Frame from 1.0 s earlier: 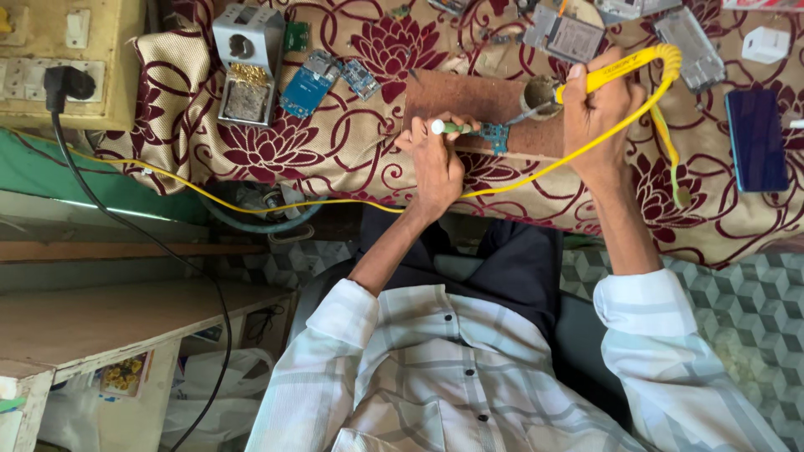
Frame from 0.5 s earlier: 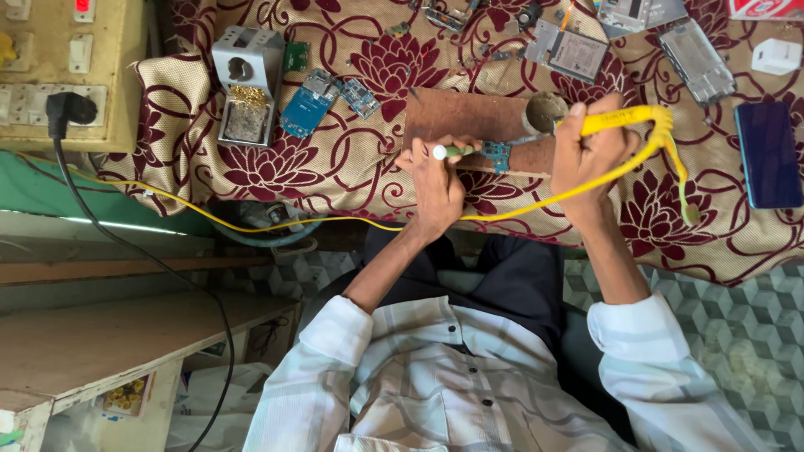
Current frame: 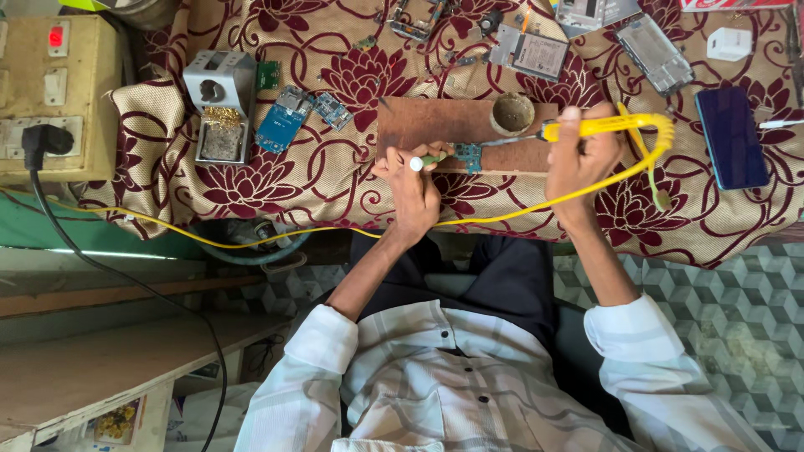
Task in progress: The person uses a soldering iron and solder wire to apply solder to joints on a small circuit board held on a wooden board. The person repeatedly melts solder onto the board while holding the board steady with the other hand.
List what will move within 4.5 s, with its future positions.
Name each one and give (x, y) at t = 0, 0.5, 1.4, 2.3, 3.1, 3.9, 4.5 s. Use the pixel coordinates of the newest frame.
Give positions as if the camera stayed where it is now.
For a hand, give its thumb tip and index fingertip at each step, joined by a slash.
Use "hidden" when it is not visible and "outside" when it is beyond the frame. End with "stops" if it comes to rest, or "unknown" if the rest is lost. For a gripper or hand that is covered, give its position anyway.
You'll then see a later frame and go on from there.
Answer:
yellow soldering iron: (572, 129) (598, 138) (566, 194) (575, 189) (574, 190) (573, 186) (566, 190)
right hand: (576, 115)/(577, 134) (612, 132)/(602, 137) (574, 196)/(574, 185) (596, 186)/(584, 184) (598, 186)/(586, 188) (593, 185)/(579, 181) (584, 186)/(572, 182)

